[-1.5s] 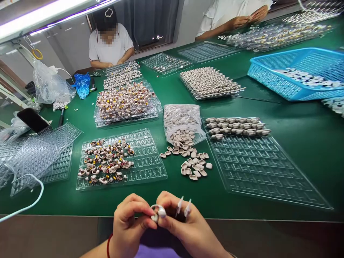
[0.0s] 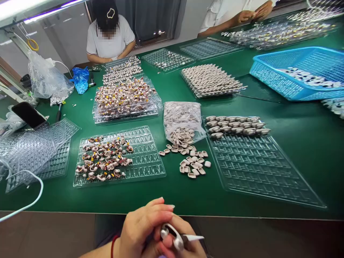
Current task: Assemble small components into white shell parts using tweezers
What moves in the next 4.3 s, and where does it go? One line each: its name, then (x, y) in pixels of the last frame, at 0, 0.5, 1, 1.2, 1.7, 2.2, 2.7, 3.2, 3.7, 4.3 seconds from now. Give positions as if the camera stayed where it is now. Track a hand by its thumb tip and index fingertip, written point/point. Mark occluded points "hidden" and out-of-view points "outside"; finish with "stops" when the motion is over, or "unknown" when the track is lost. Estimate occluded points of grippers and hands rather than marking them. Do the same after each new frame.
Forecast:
white-tipped tweezers: (189, 239) (174, 229) (183, 232) (179, 230) (246, 133) (233, 133) (219, 143) (154, 183) (184, 199) (186, 200)
white clip earbud shell: (172, 235) (158, 213) (162, 217) (164, 217) (256, 125) (235, 127) (236, 131) stops
open earbud shell with exposed components: hidden hidden hidden hidden hidden hidden (114, 139) (146, 173) (153, 193) (155, 202)
left hand: (172, 247)/(177, 214) (158, 220)/(150, 216) (155, 208)/(152, 219) (155, 205)/(153, 215) unknown
right hand: (165, 239)/(155, 244) (163, 216)/(151, 205) (164, 220)/(150, 204) (165, 221)/(148, 207) (232, 132)/(231, 132) (226, 131)/(224, 127) (207, 144)/(208, 139) (146, 174)/(137, 165) (157, 197)/(152, 190) (159, 204)/(155, 200)

